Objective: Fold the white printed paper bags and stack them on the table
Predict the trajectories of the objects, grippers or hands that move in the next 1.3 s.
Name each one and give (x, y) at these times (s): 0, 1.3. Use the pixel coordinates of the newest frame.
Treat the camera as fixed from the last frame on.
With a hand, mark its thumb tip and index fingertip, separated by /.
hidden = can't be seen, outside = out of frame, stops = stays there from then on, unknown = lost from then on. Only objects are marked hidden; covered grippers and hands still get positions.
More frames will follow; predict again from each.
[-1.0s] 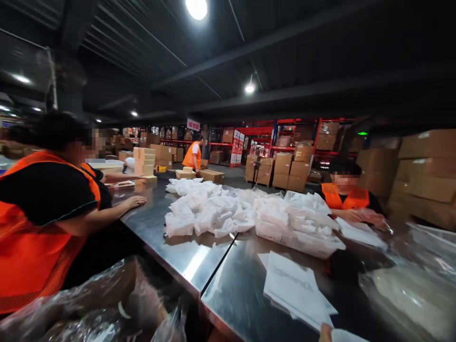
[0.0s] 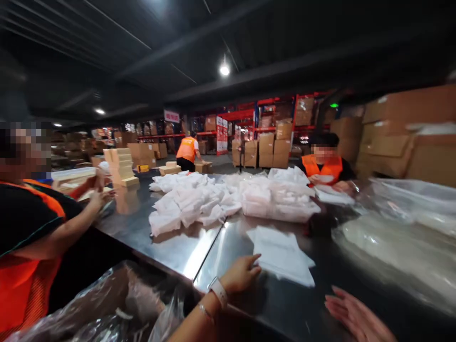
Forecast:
left hand: (258, 258)/(261, 249) (251, 274)/(257, 268)

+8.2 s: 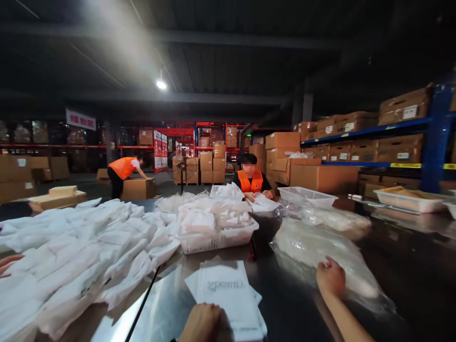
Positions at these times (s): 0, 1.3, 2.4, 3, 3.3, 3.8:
translucent oval pad: hidden (264, 305) hidden (240, 275) (251, 269) (249, 268)
left hand: (216, 324)/(219, 325) (212, 313)/(217, 317) (215, 314)/(215, 321) (217, 314)/(219, 317) (215, 312)/(216, 315) (206, 292)/(213, 292)
right hand: (320, 257)/(319, 254) (256, 291)/(248, 275) unknown

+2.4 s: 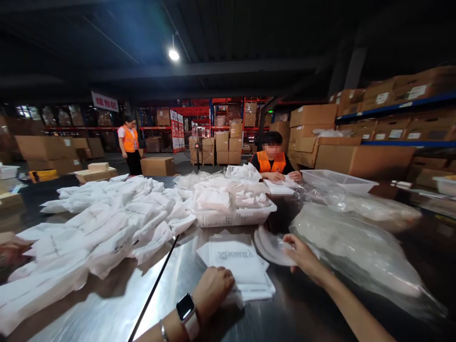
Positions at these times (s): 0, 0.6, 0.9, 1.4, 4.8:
white printed paper bag: (236, 263) (236, 263) (236, 263) (236, 263) (257, 272)
translucent oval pad: hidden (255, 254) (267, 250) (266, 250) hidden
left hand: (229, 284)/(230, 290) (232, 285)/(233, 287) (230, 283)/(231, 285) (222, 265)/(228, 265) (231, 294)/(240, 282)

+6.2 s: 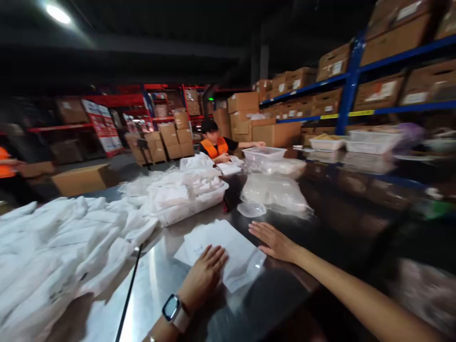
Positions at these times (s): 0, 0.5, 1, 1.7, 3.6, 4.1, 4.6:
white printed paper bag: (234, 253) (233, 250) (228, 255) (225, 248) hidden hidden (214, 238)
left hand: (218, 271)/(230, 258) (231, 279)/(235, 262) (211, 249)/(221, 260) (203, 237)/(205, 255) unknown
right hand: (260, 245)/(247, 233) (251, 253)/(239, 253) (250, 236)/(246, 248) (238, 230)/(243, 244) unknown

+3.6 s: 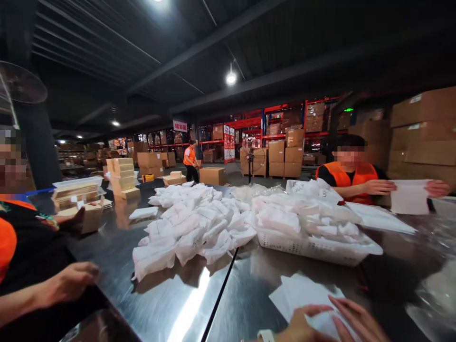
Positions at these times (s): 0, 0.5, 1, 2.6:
white printed paper bag: hidden hidden (333, 326) (276, 220)

